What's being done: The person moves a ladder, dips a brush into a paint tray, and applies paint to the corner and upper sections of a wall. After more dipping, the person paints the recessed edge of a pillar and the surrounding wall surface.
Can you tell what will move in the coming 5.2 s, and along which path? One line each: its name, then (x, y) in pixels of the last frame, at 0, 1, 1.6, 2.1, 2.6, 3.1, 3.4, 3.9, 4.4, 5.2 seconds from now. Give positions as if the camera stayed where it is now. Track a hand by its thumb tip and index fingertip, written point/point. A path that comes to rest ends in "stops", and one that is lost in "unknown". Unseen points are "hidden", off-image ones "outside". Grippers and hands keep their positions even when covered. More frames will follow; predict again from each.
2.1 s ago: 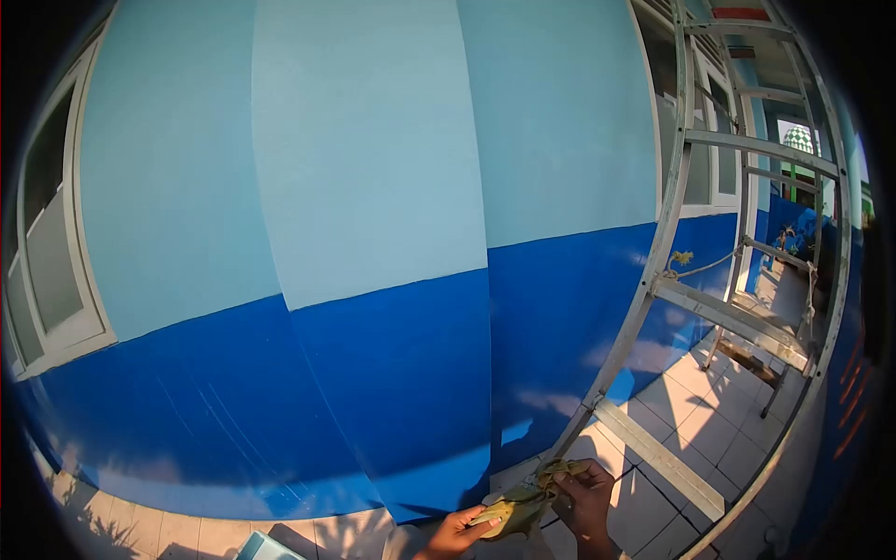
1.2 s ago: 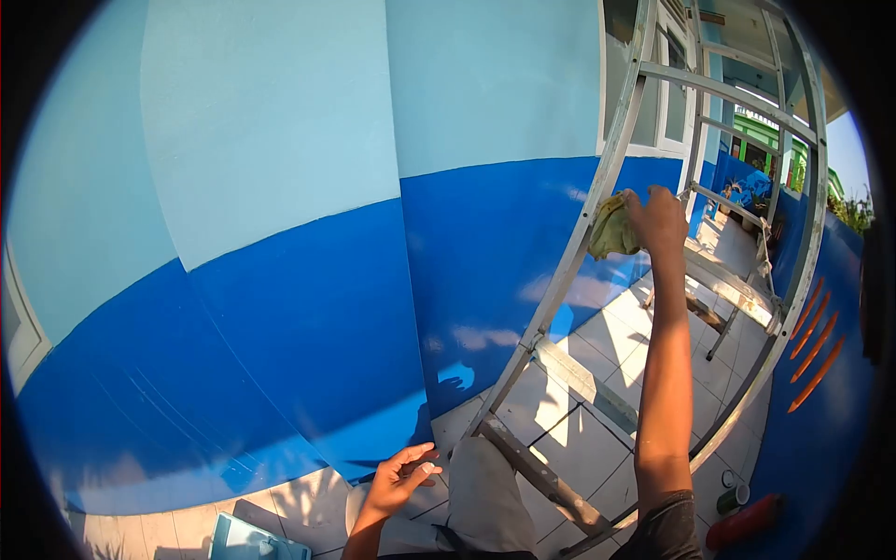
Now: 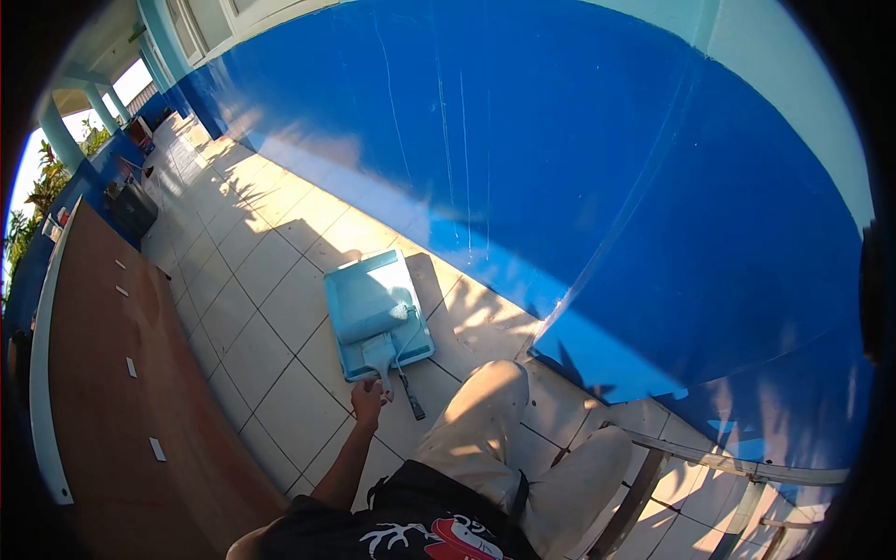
left hand: (379, 381)/(377, 379) (342, 348)/(352, 353) (512, 280)/(520, 284) (522, 330)/(522, 332) (490, 393)/(490, 382) (672, 557)/(656, 533) unknown

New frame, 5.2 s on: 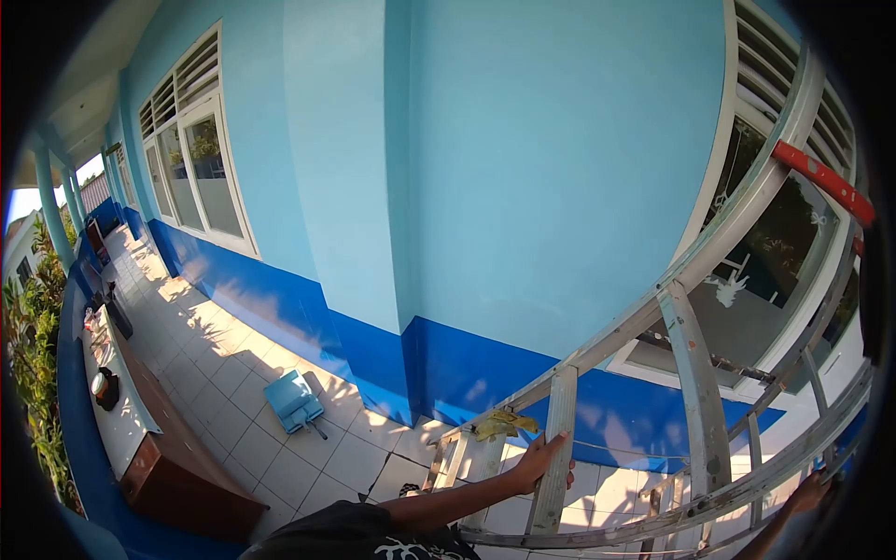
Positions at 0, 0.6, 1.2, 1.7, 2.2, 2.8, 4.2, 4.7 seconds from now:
aluminium stepladder: (623, 455) (616, 441) (613, 451) (594, 447) (567, 440) stops
light blue paint tray: (293, 400) (293, 400) (293, 400) (293, 400) (293, 400) (293, 400) (293, 404) (303, 415)

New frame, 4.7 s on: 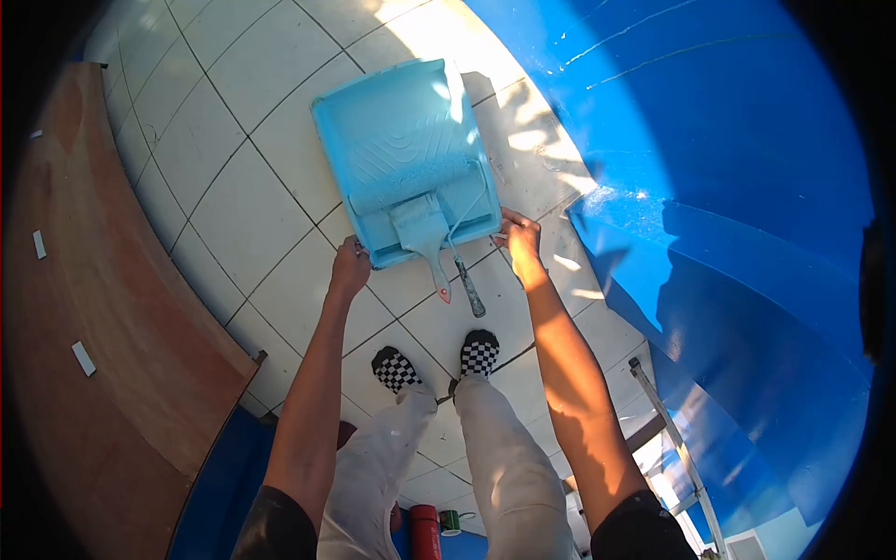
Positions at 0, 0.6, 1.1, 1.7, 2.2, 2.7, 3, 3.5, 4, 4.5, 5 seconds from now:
light blue paint tray: (406, 161) (488, 287) (517, 321) stops
wide paintbrush with orange-tipped handle: (426, 238) (426, 238) (551, 381) (552, 394) (516, 336) (522, 339) (547, 372) (570, 389) (580, 427) outside outside
left hand: (365, 249)/(362, 240) (481, 367)/(464, 357) (514, 403)/(498, 389) (467, 509)/(453, 483) (472, 512)/(454, 481) (471, 509)/(454, 479) (472, 508)/(455, 478) (466, 505)/(447, 484) (463, 538)/(445, 516) outside unknown
right hand: (502, 220)/(498, 209) (573, 321)/(570, 311) (557, 398)/(565, 385) (563, 405)/(567, 385) (533, 343)/(531, 335) (536, 347)/(534, 339) (565, 374)/(560, 369) (579, 390)/(573, 388) (589, 445)/(579, 441) outside unknown

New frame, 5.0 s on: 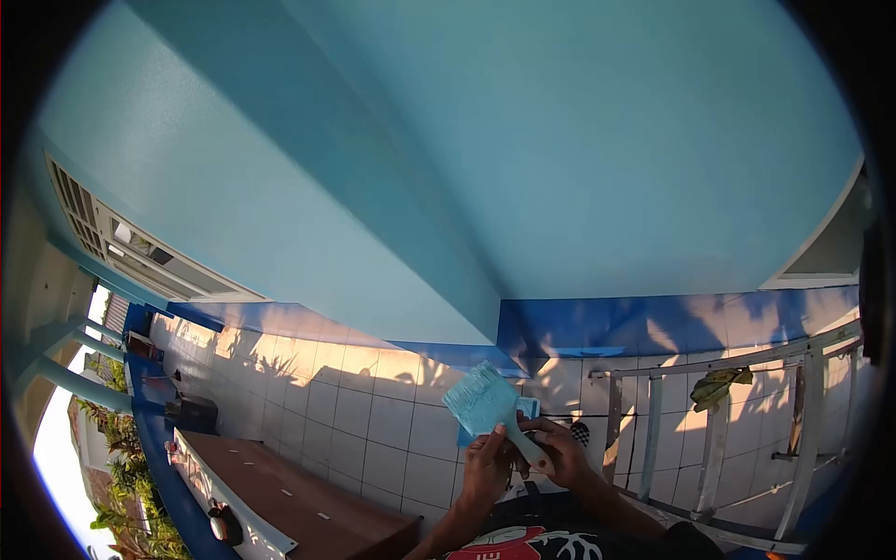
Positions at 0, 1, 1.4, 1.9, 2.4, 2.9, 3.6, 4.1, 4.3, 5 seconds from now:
wide paintbrush with orange-tipped handle: (490, 409) (527, 287) (458, 179) (478, 261) (402, 95) (410, 186) outside (447, 212) (315, 16) (472, 228)
left hand: (498, 430)/(521, 428) (546, 474)/(539, 454) (485, 483)/(484, 482) (497, 482)/(492, 474) (511, 474)/(509, 466) (506, 471)/(505, 466) (506, 459)/(501, 455) (474, 436)/(468, 423) (487, 438)/(481, 424) (494, 448)/(488, 437)
right hand: (537, 441)/(523, 427) (540, 286)/(540, 275) (467, 171)/(466, 161) (523, 263)/(508, 259) (415, 68)/(423, 87) (480, 186)/(455, 180) outside (469, 192)/(466, 185) outside (478, 216)/(478, 218)

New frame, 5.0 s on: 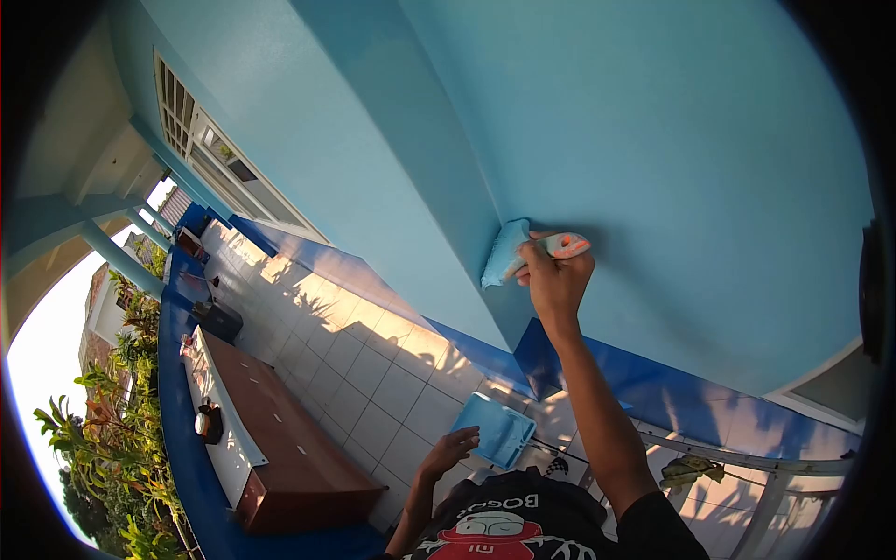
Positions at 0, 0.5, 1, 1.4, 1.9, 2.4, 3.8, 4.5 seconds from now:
wide paintbrush with orange-tipped handle: (521, 251) (537, 311) (497, 192) (521, 217) (535, 311) (536, 320) (548, 297) (554, 328)
left hand: (476, 439)/(476, 429) (475, 445)/(474, 436) (479, 440)/(479, 431) (475, 441)/(476, 432) (471, 449)/(471, 443) (454, 476)/(457, 468) (517, 394)/(483, 373) (523, 388)/(497, 361)
right hand: (529, 243)/(528, 245) (565, 315)/(561, 308) (504, 177)/(508, 185) (552, 234)/(552, 213) (538, 317)/(543, 305) (539, 326)/(544, 316) (556, 302)/(559, 291) (555, 342)/(564, 327)

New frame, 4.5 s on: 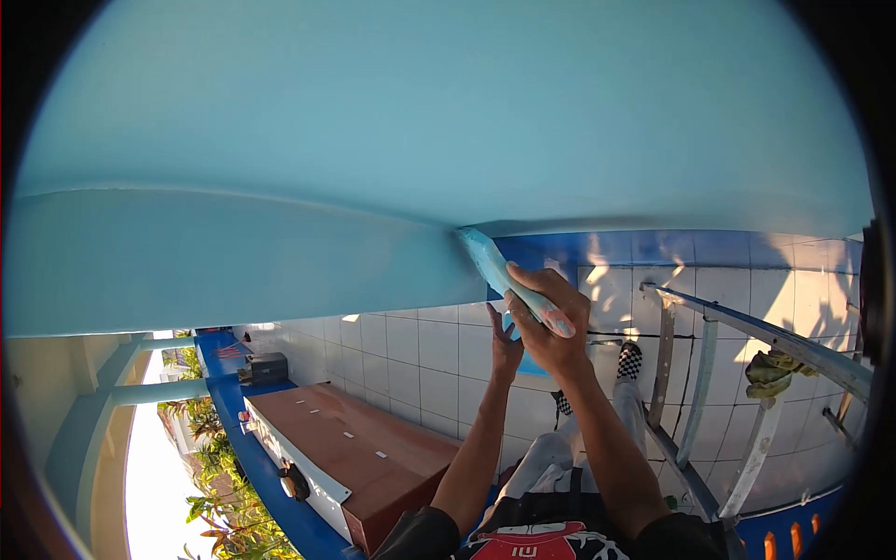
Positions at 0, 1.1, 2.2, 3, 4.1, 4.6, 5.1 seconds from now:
wide paintbrush with orange-tipped handle: (500, 274) (55, 271) (79, 355) hidden (60, 279) hidden (420, 281)
left hand: (531, 325)/(488, 302) (541, 359)/(499, 332) (523, 371)/(493, 352) (515, 370)/(488, 352) (509, 385)/(486, 366) (510, 389)/(488, 370) (510, 410)/(495, 396)
right hand: (513, 294)/(514, 267) (60, 284)/(56, 272) (54, 358)/(60, 307) unknown

